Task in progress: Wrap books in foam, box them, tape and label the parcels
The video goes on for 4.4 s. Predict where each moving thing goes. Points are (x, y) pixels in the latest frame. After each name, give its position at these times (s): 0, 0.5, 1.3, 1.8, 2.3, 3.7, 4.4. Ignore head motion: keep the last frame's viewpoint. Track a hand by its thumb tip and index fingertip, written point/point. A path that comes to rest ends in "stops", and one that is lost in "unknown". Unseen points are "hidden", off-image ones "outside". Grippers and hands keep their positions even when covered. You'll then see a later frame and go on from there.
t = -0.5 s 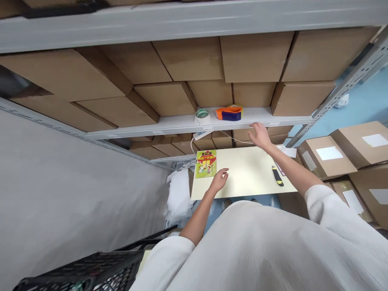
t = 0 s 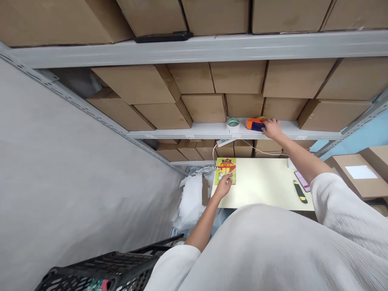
orange and blue tape dispenser: (256, 124) (273, 136) (289, 181) (288, 178) (290, 181) stops
left hand: (230, 180)/(233, 176) (245, 181)/(248, 179) (256, 192)/(258, 189) (255, 197)/(257, 193) (244, 198)/(246, 193) (188, 214)/(187, 208) (197, 206)/(195, 202)
right hand: (261, 128)/(261, 123) (274, 145)/(276, 143) (287, 186)/(289, 186) (282, 184)/(285, 184) (271, 176)/(271, 175) (195, 182)/(195, 182) (201, 186)/(201, 184)

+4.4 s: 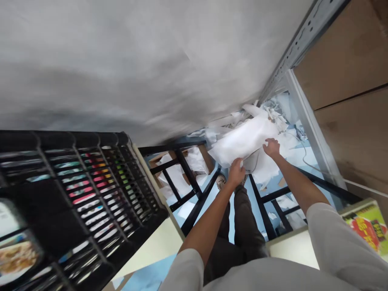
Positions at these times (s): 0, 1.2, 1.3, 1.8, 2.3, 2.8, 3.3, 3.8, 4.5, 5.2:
white foam sheet: (244, 140) (242, 141) (243, 142) (244, 140) (244, 140) (248, 141) (289, 181) (311, 249) (306, 246) (292, 232)
left hand: (242, 167)/(244, 159) (245, 166)/(248, 159) (245, 167)/(248, 160) (245, 167)/(248, 161) (242, 165)/(245, 158) (257, 169)/(262, 160) (281, 224)/(295, 212) outside/(325, 290) outside/(308, 284) (296, 290)/(299, 279)
right hand: (263, 145)/(264, 142) (270, 132)/(270, 130) (271, 131)/(272, 129) (265, 140)/(270, 137) (264, 144)/(269, 139) (268, 146)/(271, 138) (317, 224)/(324, 211) outside outside (327, 280)/(330, 268)

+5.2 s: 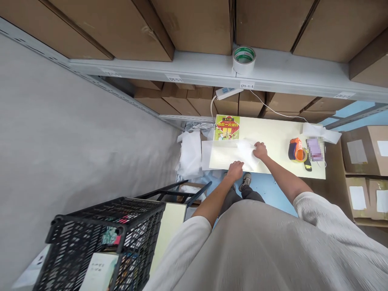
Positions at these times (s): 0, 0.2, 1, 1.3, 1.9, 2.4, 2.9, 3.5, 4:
white foam sheet: (230, 155) (230, 155) (231, 155) (231, 155) (236, 153) (242, 157) (238, 158) (235, 158) (240, 158)
left hand: (241, 169)/(244, 165) (241, 169)/(244, 166) (239, 173)/(243, 170) (239, 170)/(243, 168) (235, 145)/(239, 145) (224, 149)/(226, 147) (231, 147)/(234, 148) (231, 158)/(233, 151) (231, 166)/(233, 159)
right hand: (255, 151)/(254, 146) (255, 150)/(254, 149) (254, 144)/(251, 142) (250, 145)/(249, 143) (255, 151)/(254, 145) (267, 152)/(270, 153) (270, 150)/(269, 143) (243, 156)/(245, 157) (249, 156)/(251, 157)

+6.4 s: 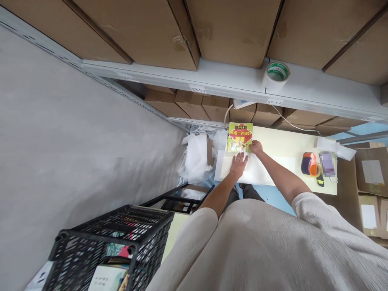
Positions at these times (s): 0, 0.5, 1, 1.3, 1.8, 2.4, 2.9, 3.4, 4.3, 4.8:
yellow-green picture book: (240, 137) (248, 132) (271, 158) (272, 168) (266, 170) (266, 170) (266, 170) (267, 169) (265, 169) (253, 169)
left hand: (242, 168)/(248, 156) (243, 169)/(247, 156) (244, 169)/(245, 161) (246, 167)/(248, 161) (252, 175)/(252, 165) (252, 181)/(255, 168) (253, 182)/(256, 168) (255, 179)/(261, 172) (272, 177)/(264, 176) (249, 174)/(250, 176)
right hand: (247, 145)/(249, 145) (260, 139)/(258, 138) (280, 164)/(279, 164) (277, 170)/(276, 170) (275, 175)/(273, 173) (286, 178)/(288, 176) (276, 174)/(275, 168) (265, 178)/(263, 173) (276, 165)/(270, 173) (260, 163)/(255, 168)

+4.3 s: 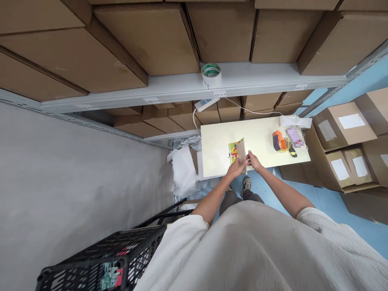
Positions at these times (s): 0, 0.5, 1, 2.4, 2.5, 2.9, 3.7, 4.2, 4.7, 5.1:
yellow-green picture book: (237, 154) (225, 158) (217, 162) (234, 140) stops
white foam sheet: (234, 158) (223, 160) (217, 164) (234, 143) (237, 140) stops
left hand: (247, 161)/(242, 163) (226, 165)/(227, 166) (213, 168)/(213, 169) (226, 150)/(226, 145) (229, 149)/(227, 143) (231, 152)/(228, 145) (226, 152)/(225, 146) (246, 156)/(247, 150) (256, 160)/(257, 156) (258, 160)/(259, 157)
right hand: (248, 150)/(246, 158) (231, 151)/(230, 158) (215, 164)/(216, 166) (243, 140)/(245, 141) (245, 139)/(247, 139) (246, 139)/(247, 138) (252, 145)/(252, 142) (290, 154)/(290, 151) (287, 153)/(288, 151) (290, 153)/(292, 151)

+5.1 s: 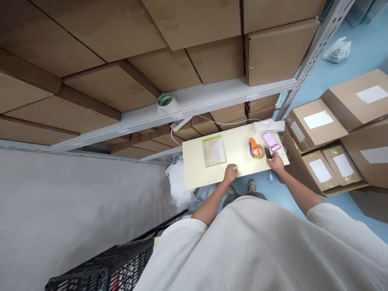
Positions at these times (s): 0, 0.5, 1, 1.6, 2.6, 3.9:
black and yellow utility knife: (268, 154) (245, 145) (202, 159) (194, 154) (197, 179) (218, 127)
left hand: (235, 170)/(237, 166) (227, 171)/(229, 167) (199, 177)/(202, 174) (190, 178)/(193, 171) (190, 180)/(193, 171) (197, 163)/(198, 158)
right hand: (268, 159)/(271, 156) (246, 150)/(246, 147) (205, 160)/(213, 163) (199, 155)/(200, 156) (203, 180)/(206, 182) (223, 126)/(222, 126)

